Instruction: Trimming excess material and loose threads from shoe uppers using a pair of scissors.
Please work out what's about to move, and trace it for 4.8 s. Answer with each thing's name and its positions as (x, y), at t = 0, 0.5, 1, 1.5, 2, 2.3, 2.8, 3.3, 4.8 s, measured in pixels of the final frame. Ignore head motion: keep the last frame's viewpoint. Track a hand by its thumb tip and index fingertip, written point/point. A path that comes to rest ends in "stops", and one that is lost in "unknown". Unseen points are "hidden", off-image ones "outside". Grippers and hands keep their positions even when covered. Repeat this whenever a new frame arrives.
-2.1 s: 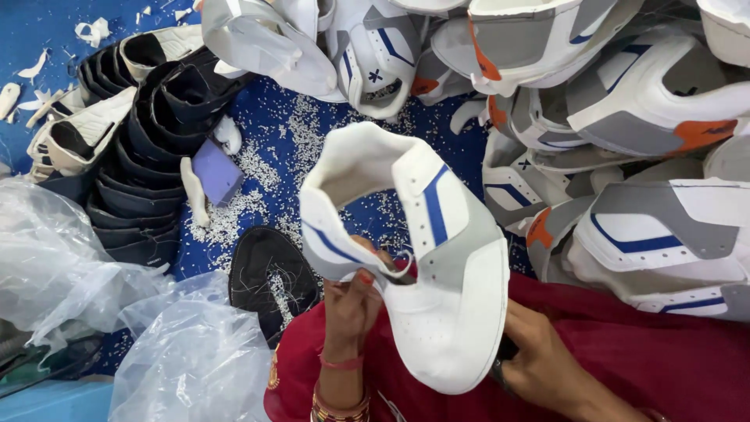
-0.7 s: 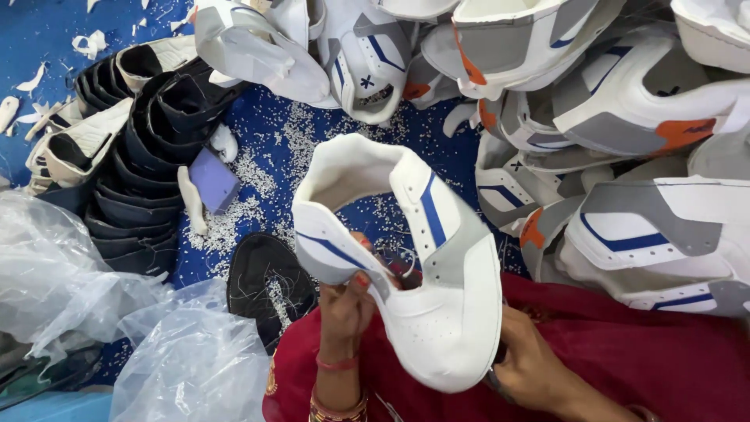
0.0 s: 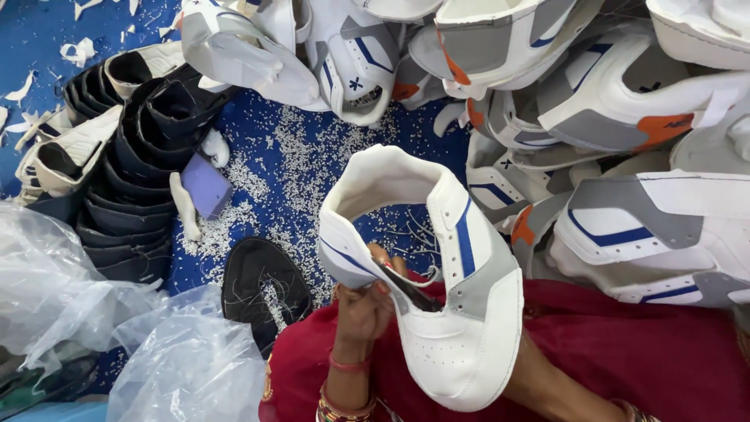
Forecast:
black-handled scissors: (420, 295) (484, 233) (548, 215) outside (668, 264) (567, 337) (450, 319) (424, 283) (412, 394)
white shoe upper with blue stripes: (424, 275) (348, 244) (414, 252) hidden hidden hidden hidden hidden hidden
white shoe upper with blue stripes: (511, 45) (511, 45) (511, 45) (511, 45) (495, 174) (376, 304) (341, 370) (338, 381) (322, 404)
left hand: (385, 284)/(385, 265) (301, 261)/(314, 232) (305, 247)/(346, 236) (458, 145)/(434, 90) (459, 258)/(432, 245) (345, 354)/(332, 331) (274, 410)/(280, 377) (268, 415)/(274, 391) (322, 366)/(320, 359)
right hand: (448, 351)/(448, 308) (467, 269)/(464, 275) (517, 268)/(510, 245) outside (621, 316)/(657, 273) (544, 367)/(546, 342) (445, 345)/(459, 351) (421, 335)/(426, 325) outside/(438, 393)

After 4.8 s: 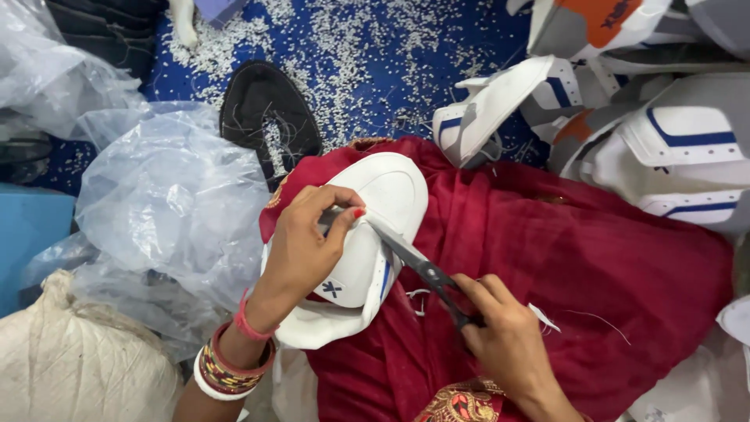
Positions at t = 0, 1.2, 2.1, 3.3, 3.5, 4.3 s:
black-handled scissors: (427, 272) (500, 268) (444, 273) (436, 265) (434, 267) (426, 252)
white shoe upper with blue stripes: (349, 249) (343, 203) (375, 215) (379, 226) (374, 228) (353, 292)
left hand: (359, 212)/(357, 204) (360, 328)/(369, 291) (408, 189)/(398, 183) (371, 213)/(351, 152) (334, 240)/(316, 187) (306, 216)/(324, 228)
right hand: (466, 324)/(457, 275) (461, 300)/(481, 275) (451, 305)/(467, 280) (446, 297)/(457, 274) (443, 298)/(456, 279) (468, 266)/(457, 244)

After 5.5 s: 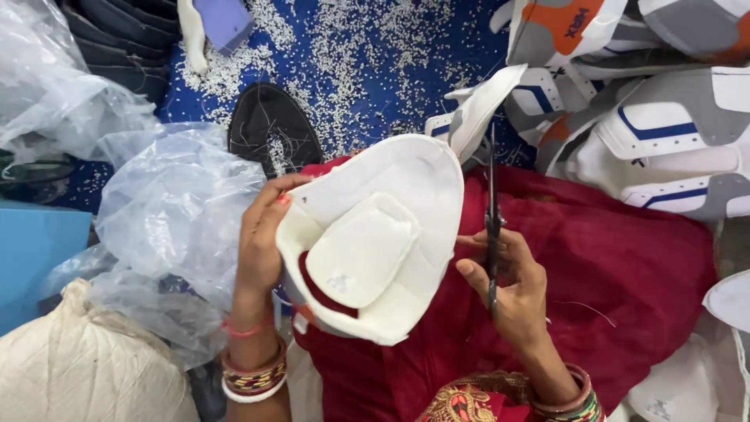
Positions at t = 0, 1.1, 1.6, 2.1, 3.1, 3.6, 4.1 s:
black-handled scissors: (492, 223) (453, 252) (499, 217) (540, 136) outside (641, 241) (504, 292)
white shoe upper with blue stripes: (370, 237) (375, 220) (384, 206) (396, 175) hidden hidden hidden
white shoe upper with blue stripes: (476, 115) (476, 115) (476, 115) (476, 115) (510, 102) (372, 89) (374, 240)
left hand: (284, 199)/(306, 182) (371, 173)/(347, 184) (305, 157)/(311, 184) (312, 145)/(354, 126) (506, 153)/(510, 81) (332, 106)/(336, 49) (405, 303)/(404, 264)
right hand: (464, 263)/(478, 236) (488, 254)/(483, 241) (467, 255)/(482, 210) (505, 184)/(531, 149) outside (610, 285)/(626, 230) (482, 335)/(481, 307)

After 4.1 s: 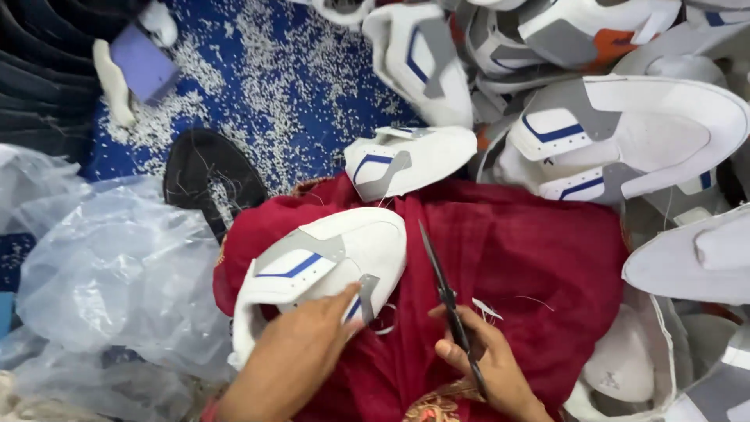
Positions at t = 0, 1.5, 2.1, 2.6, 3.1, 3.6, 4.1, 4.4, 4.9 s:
black-handled scissors: (449, 299) (424, 314) (452, 328) (460, 326) (430, 323) (425, 321) (434, 320) (442, 307) (416, 300)
white shoe upper with blue stripes: (319, 275) (345, 285) (342, 281) (341, 277) (342, 284) (341, 286) (335, 283) (355, 321) (329, 296)
left hand: (358, 332)/(351, 293) (380, 260)/(379, 253) (381, 269)/(385, 259) (392, 285)/(396, 268) (387, 264)/(381, 259) (377, 265)/(372, 259) (266, 230)/(238, 203) (326, 347)/(307, 315) (364, 334)/(345, 317)
right hand: (436, 345)/(432, 318) (433, 351)/(442, 320) (458, 363)/(473, 330) (463, 360)/(476, 327) (448, 356)/(455, 323) (437, 352)/(443, 322) (429, 355)/(436, 326) (432, 344)/(442, 318) (416, 335)/(429, 305)

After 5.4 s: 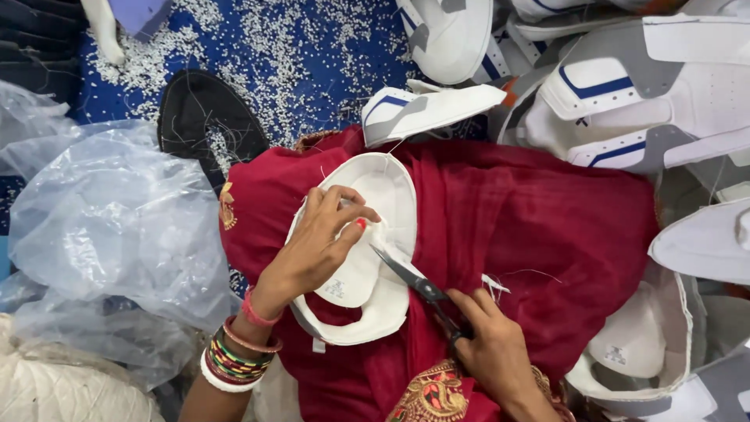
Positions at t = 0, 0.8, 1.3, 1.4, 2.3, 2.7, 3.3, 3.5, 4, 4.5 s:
black-handled scissors: (427, 290) (418, 275) (410, 276) (418, 278) (448, 253) (448, 244) (436, 160) (478, 109) (449, 135) (440, 132)
white shoe upper with blue stripes: (354, 249) (360, 253) (355, 258) (355, 258) (361, 263) (350, 267) (332, 210) (352, 165) (349, 73) (333, 63)
left hand: (360, 226)/(375, 219) (326, 236)/(339, 219) (298, 211)/(287, 192) (243, 193)/(184, 164) (343, 204)/(323, 154) (366, 176)/(362, 165) (270, 232)/(257, 181) (320, 209)/(325, 172) (328, 105)/(325, 78) (318, 102)/(314, 74)
right hand: (454, 330)/(454, 291) (455, 318)/(443, 273) (452, 317)/(434, 277) (438, 312)/(437, 279) (444, 285)/(467, 258) (437, 284)/(457, 256) (409, 211)/(421, 199) (442, 164)/(454, 148) (450, 168)/(477, 122) (462, 154)/(468, 125)

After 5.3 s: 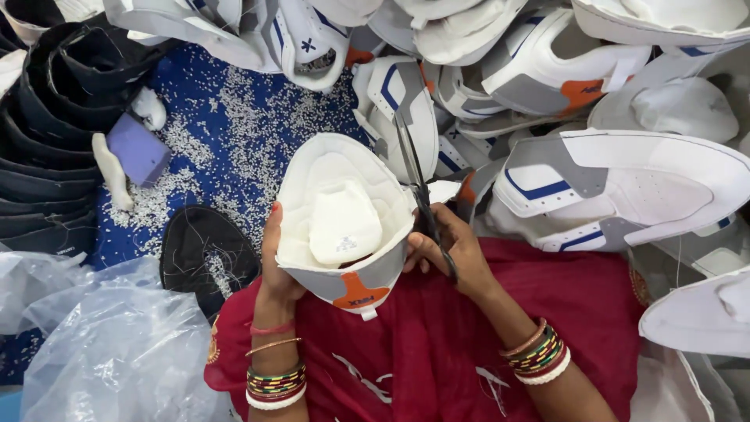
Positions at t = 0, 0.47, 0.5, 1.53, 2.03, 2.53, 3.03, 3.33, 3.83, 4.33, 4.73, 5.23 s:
black-handled scissors: (423, 202) (434, 200) (438, 200) outside (455, 271) (417, 335) (405, 345) (398, 352) (390, 356) (383, 352) (438, 342) (423, 360)
white shoe upper with blue stripes: (343, 225) (331, 209) (335, 212) hidden hidden hidden hidden hidden hidden hidden hidden hidden
white shoe upper with blue stripes: (438, 192) (438, 192) (438, 192) (421, 227) (305, 318) (308, 347) (318, 351) stops
left hand: (272, 206)/(315, 189) (267, 228)/(306, 210) (267, 232)/(306, 214) (385, 236)/(374, 200) (319, 360)/(295, 341) (293, 345)/(292, 325) (307, 325)/(306, 322) (306, 327)/(306, 310) (312, 329)/(309, 307) (312, 328)/(311, 305) (328, 334)/(344, 304) (337, 327)/(340, 314)
right hand: (412, 236)/(411, 220) (427, 245)/(421, 221) (430, 245)/(423, 220) outside (441, 312)/(442, 274) (420, 375)/(431, 331) (437, 385)/(426, 339) (422, 389)/(418, 343) (413, 392)/(410, 349) (410, 389)/(411, 348) (437, 389)/(451, 353) (447, 403)/(443, 361)

